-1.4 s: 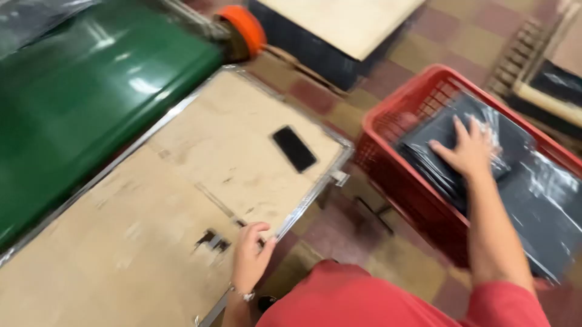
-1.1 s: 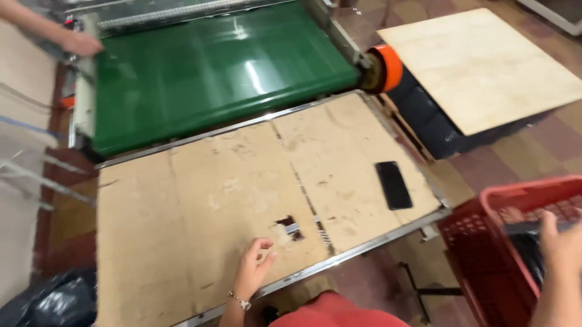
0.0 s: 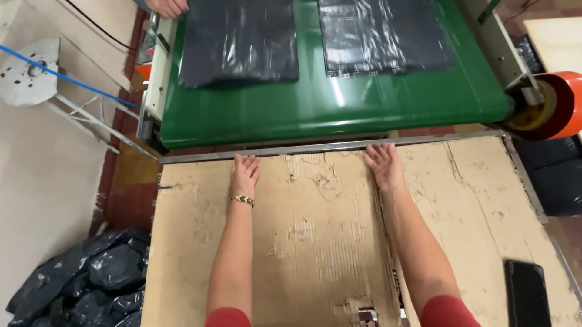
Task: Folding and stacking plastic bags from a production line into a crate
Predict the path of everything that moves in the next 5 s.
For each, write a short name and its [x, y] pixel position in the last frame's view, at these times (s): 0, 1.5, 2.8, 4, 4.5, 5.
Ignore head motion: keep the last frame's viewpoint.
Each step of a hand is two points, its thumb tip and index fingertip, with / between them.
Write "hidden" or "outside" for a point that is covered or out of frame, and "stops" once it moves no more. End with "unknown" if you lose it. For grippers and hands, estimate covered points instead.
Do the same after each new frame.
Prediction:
dark gray plastic bag: [239, 41] [246, 230] [242, 235] [256, 243] [264, 269] [269, 280]
left hand: [235, 153]/[247, 155] [173, 322]/[172, 322] [122, 208]/[131, 212] [188, 219]/[211, 216] [206, 247]/[190, 235] [271, 271]/[257, 244]
right hand: [392, 142]/[381, 141] [306, 291]/[316, 284] [310, 175]/[324, 181] [312, 210]/[310, 199] [346, 284]/[332, 284] [262, 272]/[265, 237]

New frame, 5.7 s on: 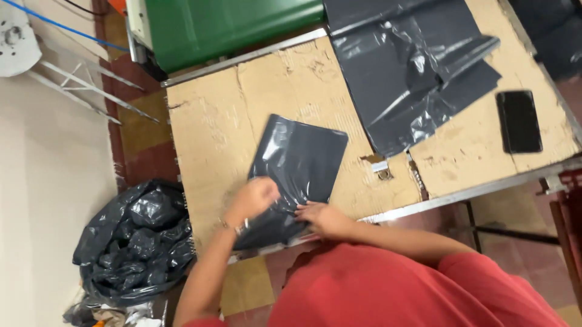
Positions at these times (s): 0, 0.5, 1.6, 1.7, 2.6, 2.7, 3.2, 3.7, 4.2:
dark gray plastic bag: [293, 177] [281, 166] [256, 168] stops
dark gray plastic bag: [409, 59] [409, 59] [438, 38] [432, 50] [511, 96] [485, 84] [403, 78] [404, 83] [409, 116]
left hand: [279, 194]/[277, 197] [246, 164]/[239, 163] [365, 113]/[340, 99] [355, 130]/[342, 113] [399, 161]/[408, 148] [362, 102]/[363, 91] [335, 51]/[328, 50] [362, 70]/[368, 77] [337, 97]/[332, 98]
right hand: [308, 225]/[296, 215] [349, 169]/[343, 172] [503, 46]/[499, 46] [498, 82]/[502, 74] outside outside [445, 16]/outside [436, 16]/[436, 10] [485, 129]/[475, 120]

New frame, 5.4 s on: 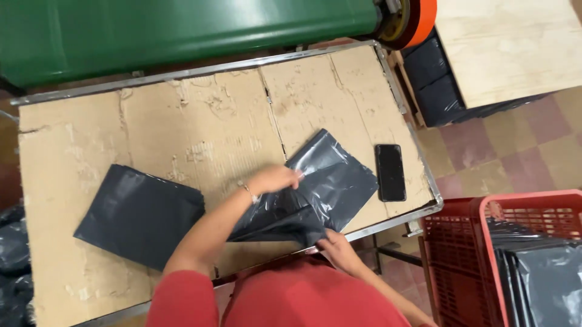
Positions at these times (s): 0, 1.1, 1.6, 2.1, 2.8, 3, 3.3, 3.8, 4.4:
dark gray plastic bag: [139, 216] [139, 216] [152, 208] [160, 216] [215, 238] [282, 235] [507, 278] [562, 309] hidden
dark gray plastic bag: [309, 195] [204, 196] [150, 215] [158, 223] [215, 244] [300, 240] [535, 289] outside [559, 312]
left hand: [304, 177]/[301, 188] [157, 209]/[128, 206] [108, 198]/[89, 197] [123, 195]/[106, 188] [181, 232]/[175, 212] [280, 217]/[251, 182] [455, 263]/[459, 249] [539, 294]/[560, 275] outside/[536, 313]
right hand: [319, 235]/[317, 240] [244, 198]/[248, 192] [177, 221]/[182, 214] [179, 228]/[183, 208] [227, 238]/[218, 213] [344, 254]/[343, 245] [571, 312]/[572, 313] outside [569, 275]/outside

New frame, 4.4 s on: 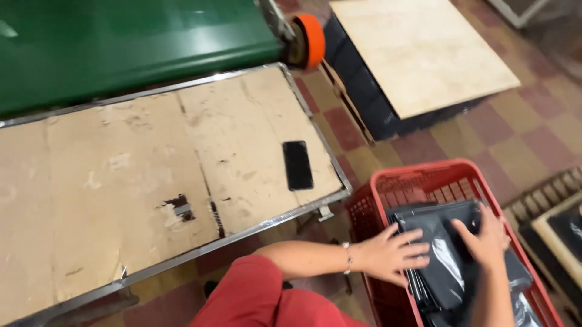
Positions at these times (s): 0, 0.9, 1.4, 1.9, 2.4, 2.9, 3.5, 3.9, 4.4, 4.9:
dark gray plastic bag: outside outside outside outside outside outside [191, 88] stops
left hand: [406, 288]/[426, 260] [134, 267]/[135, 258] [79, 244]/[80, 236] [85, 205]/[89, 201] [67, 127]/[69, 129] [32, 109]/[53, 115] [7, 246]/[12, 265] [60, 247]/[37, 239] [50, 218]/[26, 211] outside
right hand: [454, 223]/[479, 204] [202, 182]/[216, 164] [203, 181]/[218, 164] [205, 157]/[214, 152] [195, 100]/[198, 102] [191, 72]/[192, 80] [131, 182]/[119, 189] [127, 207]/[130, 196] [113, 202]/[123, 203] [130, 210]/[137, 210]

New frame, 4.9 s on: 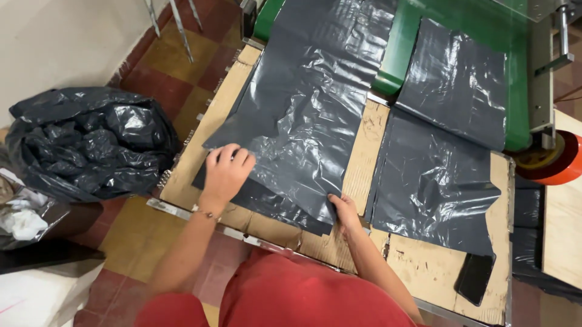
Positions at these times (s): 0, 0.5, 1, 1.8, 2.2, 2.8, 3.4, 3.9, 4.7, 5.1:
dark gray plastic bag: [296, 109] [300, 113] [369, 202] [327, 137] [327, 134] [318, 169] [313, 181] [304, 198] [267, 176] [257, 169]
dark gray plastic bag: [443, 141] [443, 141] [443, 141] [443, 141] [443, 141] [443, 141] [443, 141] [443, 141] [443, 141] [458, 158]
left hand: [251, 156]/[249, 162] [246, 208]/[238, 178] [177, 294]/[202, 264] [264, 121]/[256, 123] [267, 119]/[260, 113] [246, 115]/[255, 126] [308, 182]/[304, 151] [267, 240]/[259, 235] [255, 154]/[242, 148] [394, 193]/[373, 185]
right hand: [325, 195]/[328, 198] [325, 188]/[327, 178] [409, 291]/[390, 281] [365, 116]/[370, 116] [355, 108]/[368, 110] [363, 200]/[362, 198] [315, 178]/[330, 152] [278, 238]/[278, 223] [420, 229]/[418, 224] [489, 204]/[503, 199]

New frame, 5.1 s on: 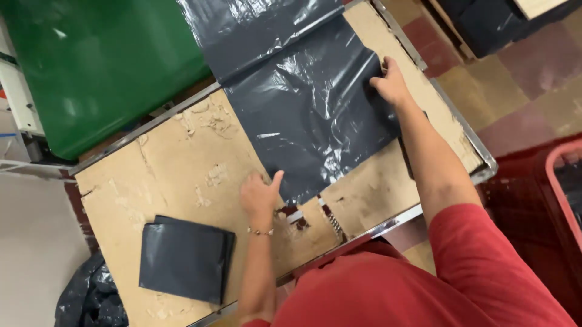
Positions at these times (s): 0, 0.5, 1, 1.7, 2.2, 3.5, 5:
dark gray plastic bag: [300, 82] [296, 89] [304, 163] [302, 141] [303, 142] [309, 178] [352, 178]
left hand: [279, 174]/[261, 183] [262, 168]/[256, 167] [225, 264]/[242, 251] [199, 112]/[197, 115] [224, 117]/[209, 118] [250, 176]/[230, 169] [304, 180]/[295, 186]
right hand: [373, 82]/[385, 58] [361, 83]/[369, 69] [431, 163]/[417, 141] [369, 74]/[368, 76] [340, 79]/[348, 73] [357, 207]/[356, 172] [380, 212]/[378, 212]

